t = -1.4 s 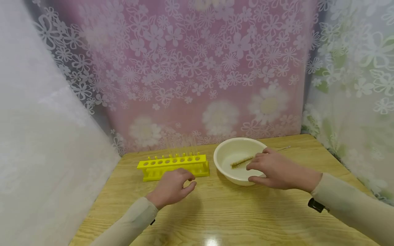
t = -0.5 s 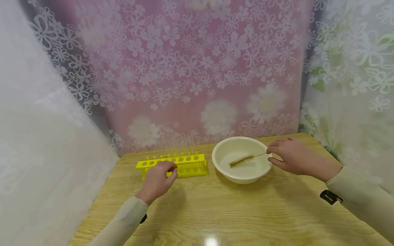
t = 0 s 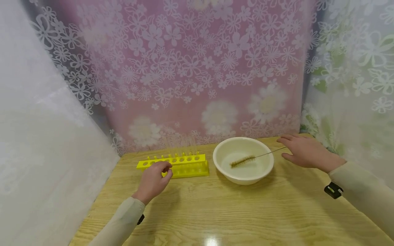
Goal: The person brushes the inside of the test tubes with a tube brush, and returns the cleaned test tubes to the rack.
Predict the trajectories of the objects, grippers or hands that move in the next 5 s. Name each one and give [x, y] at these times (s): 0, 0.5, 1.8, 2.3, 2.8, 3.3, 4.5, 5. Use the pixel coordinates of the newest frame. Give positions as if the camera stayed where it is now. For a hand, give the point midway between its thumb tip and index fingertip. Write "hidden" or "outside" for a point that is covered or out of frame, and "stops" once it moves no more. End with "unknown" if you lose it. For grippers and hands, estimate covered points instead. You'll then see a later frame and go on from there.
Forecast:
wire-handled tube brush: [258, 156] [258, 156] [258, 157] [257, 155] [258, 152] [259, 150] [257, 145] [258, 145]
left hand: [177, 169] [176, 169] [176, 169] [175, 169] [174, 168] [173, 162] [176, 150] [178, 150]
right hand: [282, 148] [285, 150] [287, 152] [281, 147] [281, 142] [282, 138] [283, 134] [284, 133]

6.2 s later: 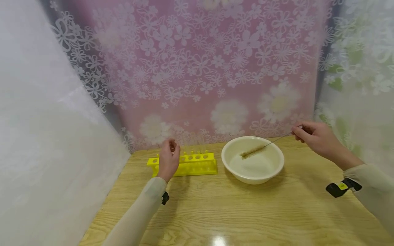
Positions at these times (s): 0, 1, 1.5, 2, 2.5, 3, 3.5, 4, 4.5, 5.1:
wire-handled tube brush: [268, 144] [270, 142] [274, 140] [278, 139] [278, 137] [276, 140] [276, 142] [275, 142] stops
clear glass test tube: [175, 143] [194, 147] [210, 153] [214, 156] stops
left hand: [183, 143] [203, 147] [218, 152] [223, 154] [225, 156] stops
right hand: [296, 133] [299, 130] [305, 128] [311, 127] [314, 125] [314, 129] [313, 132] [311, 134] [312, 136] [310, 138]

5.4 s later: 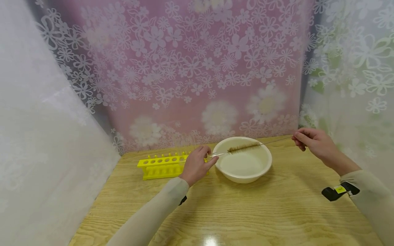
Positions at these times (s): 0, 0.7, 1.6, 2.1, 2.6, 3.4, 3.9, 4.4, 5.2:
wire-handled tube brush: [263, 144] [263, 145] [245, 152] [233, 153] [219, 156] [219, 159] stops
clear glass test tube: [206, 156] [207, 157] [211, 158] [210, 158] [212, 157] [212, 160] stops
left hand: [219, 157] [219, 157] [225, 159] [223, 158] [226, 156] [226, 160] [228, 161] stops
right hand: [297, 137] [296, 136] [274, 144] [261, 146] [246, 151] [247, 157] [251, 155] [253, 159] [254, 162]

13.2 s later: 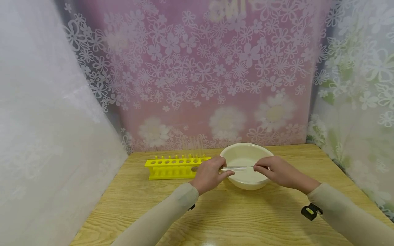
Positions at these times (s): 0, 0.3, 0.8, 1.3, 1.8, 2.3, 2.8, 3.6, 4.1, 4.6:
wire-handled tube brush: [225, 168] [224, 169] [224, 170] [226, 169] [229, 169] [230, 169] [232, 170] [242, 168] [249, 168] [254, 167]
right hand: [259, 171] [256, 172] [257, 174] [260, 172] [263, 171] [264, 171] [266, 171] [275, 168] [282, 167] [289, 166]

